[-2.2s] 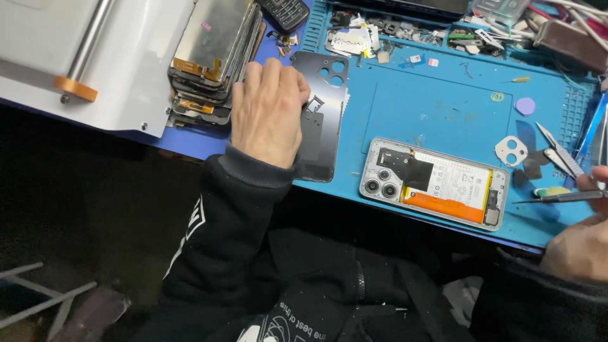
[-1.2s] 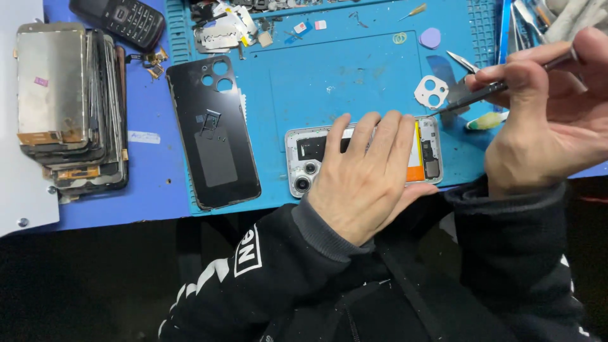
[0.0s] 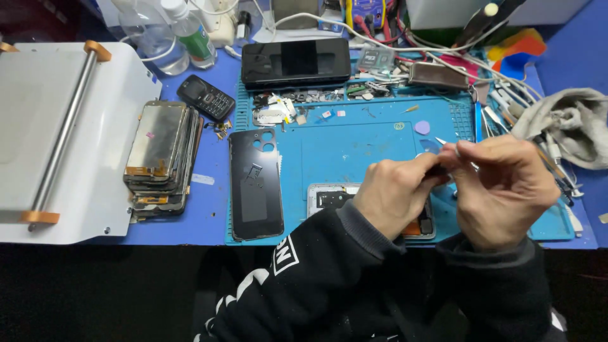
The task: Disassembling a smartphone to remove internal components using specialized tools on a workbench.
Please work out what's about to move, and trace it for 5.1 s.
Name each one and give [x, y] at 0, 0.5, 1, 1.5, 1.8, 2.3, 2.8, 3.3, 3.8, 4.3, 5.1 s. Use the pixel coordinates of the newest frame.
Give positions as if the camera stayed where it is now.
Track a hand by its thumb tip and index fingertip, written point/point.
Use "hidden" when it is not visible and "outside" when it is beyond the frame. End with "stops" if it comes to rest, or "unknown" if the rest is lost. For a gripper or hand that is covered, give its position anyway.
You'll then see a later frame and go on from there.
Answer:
thin dark precision screwdriver: [450, 173] [440, 170] [437, 173] [439, 165] [444, 166] [470, 173] [481, 179] [479, 183] [499, 199] [498, 205] [478, 203]
opened smartphone with exposed battery: [371, 211] [367, 211] [366, 210] [365, 208] [367, 209] [362, 207] [364, 212] [364, 212] [374, 205] [376, 199] [369, 194]
left hand: [437, 181]/[446, 151] [401, 185]/[413, 170] [402, 187]/[406, 177] [402, 185]/[405, 176] [400, 187]/[404, 180] [408, 184]/[404, 181] [271, 169]/[270, 162] [235, 172]/[229, 170] [401, 239]/[393, 190] [418, 230]/[405, 183] [453, 227]/[457, 186]
right hand: [452, 154]/[471, 155] [455, 151]/[462, 133] [454, 153]/[463, 137] [459, 147]/[462, 133] [465, 150]/[472, 135] [504, 161]/[538, 148] [521, 170]/[507, 158] [510, 181]/[489, 173] [539, 186]/[522, 184] [521, 197]/[513, 195] [474, 199]/[501, 193]

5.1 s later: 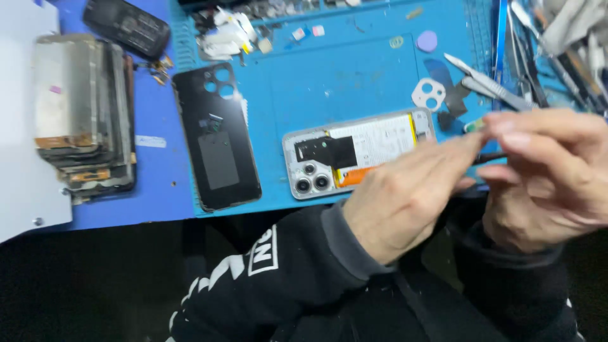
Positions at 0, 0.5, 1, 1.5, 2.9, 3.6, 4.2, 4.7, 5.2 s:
thin dark precision screwdriver: [492, 156] [451, 180] [460, 173] [461, 173] [454, 171] [492, 151] [499, 142] [502, 154] [491, 153]
opened smartphone with exposed battery: [360, 154] [349, 168] [351, 164] [351, 165] [350, 166] [345, 177] [345, 177] [345, 177] [358, 159]
left hand: [461, 187]/[468, 137] [448, 201]/[446, 163] [409, 185]/[420, 171] [402, 189]/[417, 171] [411, 182]/[415, 173] [394, 185]/[388, 178] [196, 141]/[187, 140] [287, 191]/[278, 170] [396, 192]/[390, 138]
right hand: [488, 152]/[523, 142] [478, 162]/[495, 148] [490, 160]/[491, 149] [485, 160]/[496, 144] [483, 167]/[506, 142] [517, 128]/[565, 105] [534, 144]/[509, 133] [548, 144]/[537, 122] [510, 156]/[553, 129]

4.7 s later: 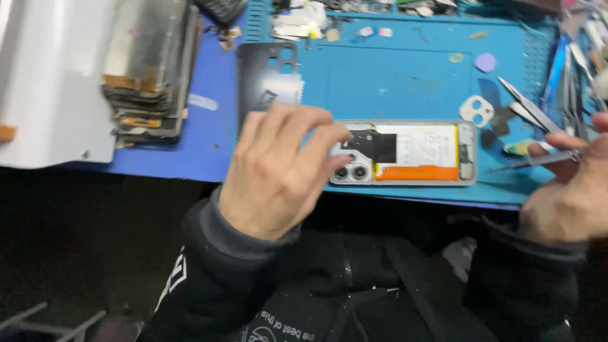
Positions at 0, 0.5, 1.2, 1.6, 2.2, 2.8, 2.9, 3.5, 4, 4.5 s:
thin dark precision screwdriver: [546, 160] [553, 152] [541, 161] [527, 159] [486, 173] [496, 163] [491, 173] [498, 159] [496, 163] [551, 142]
opened smartphone with exposed battery: [401, 153] [404, 138] [403, 142] [401, 138] [387, 147] [383, 142] [383, 143] [384, 138] stops
left hand: [335, 155]/[335, 130] [439, 178]/[448, 120] [439, 176]/[459, 129] [474, 182]/[497, 133] [483, 193]/[488, 157] [435, 173]/[445, 160] [434, 172]/[443, 161] [438, 166]/[442, 157] [434, 169]/[441, 159] [443, 167]/[438, 163]
right hand: [601, 155]/[592, 131] [574, 157]/outside [554, 162]/outside [534, 162]/[588, 157] [513, 163]/[545, 148] [525, 154]/[534, 140] [521, 158]/[546, 143] [530, 154]/[557, 127] [526, 154]/[552, 139] [593, 122]/outside

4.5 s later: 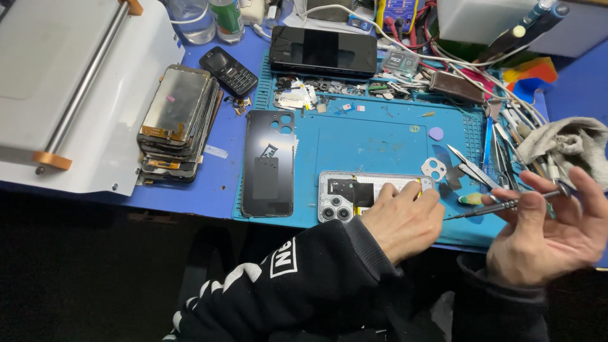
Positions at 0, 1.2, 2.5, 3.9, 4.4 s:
thin dark precision screwdriver: [505, 205] [497, 213] [414, 210] [369, 219] [367, 217]
left hand: [427, 224]/[422, 220] [262, 154]/[257, 150] [349, 240]/[346, 172] [356, 230]/[363, 209] [344, 225]/[350, 216]
right hand: [530, 191]/[575, 179] [534, 215]/[510, 206] [427, 204]/[453, 187] [371, 212]/[380, 199] [374, 215]/[374, 197]

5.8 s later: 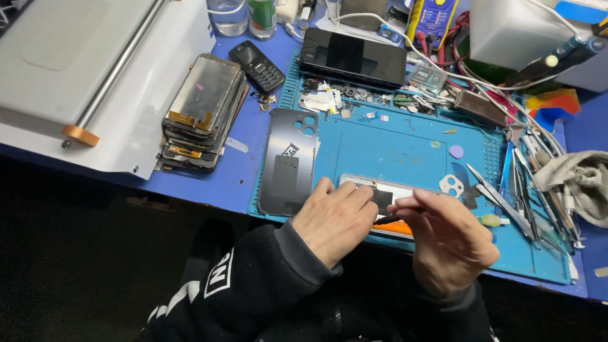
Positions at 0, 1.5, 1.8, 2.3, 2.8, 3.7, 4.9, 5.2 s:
thin dark precision screwdriver: [389, 219] [472, 219] [461, 211] [423, 202] [417, 195] [393, 196] [391, 201] [460, 203]
opened smartphone with exposed battery: [392, 209] [402, 211] [402, 211] [405, 212] [405, 203] [391, 207] stops
left hand: [361, 222]/[360, 219] [286, 146]/[282, 143] [306, 172]/[309, 153] [367, 240]/[362, 176] [395, 215]/[405, 178] [362, 210]/[369, 200] [366, 203]/[365, 203] [369, 205]/[363, 209]
right hand: [402, 215]/[418, 190] [500, 212]/[499, 205] [489, 201]/[487, 194] [437, 196]/[458, 185] [408, 192]/[423, 179] [397, 191]/[409, 171] [407, 193]/[425, 170] [484, 187]/[527, 180]

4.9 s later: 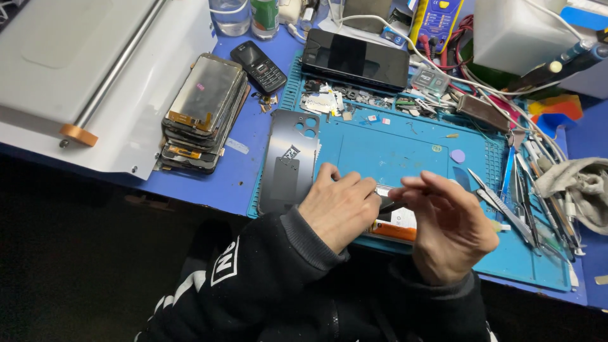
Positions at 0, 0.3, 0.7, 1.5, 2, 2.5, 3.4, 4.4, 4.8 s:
thin dark precision screwdriver: [390, 207] [461, 210] [460, 216] [468, 220] [471, 213] [416, 189] [397, 185] [390, 190] [389, 191]
opened smartphone with exposed battery: [392, 214] [390, 214] [390, 215] [400, 213] [400, 213] [404, 217] [390, 218] stops
left hand: [365, 208]/[363, 207] [367, 210]/[361, 213] [365, 206]/[360, 208] [283, 149]/[281, 148] [310, 183]/[312, 152] [369, 237]/[362, 176] [398, 193]/[400, 181] [365, 199]/[370, 190] [361, 197]/[363, 193]
right hand: [407, 198]/[426, 176] [486, 194]/[530, 188] [484, 198]/[528, 191] [498, 210]/[495, 196] [510, 211]/[501, 202] [433, 189]/[453, 173] [409, 174]/[429, 162] [404, 180]/[416, 160] [397, 183]/[412, 161]

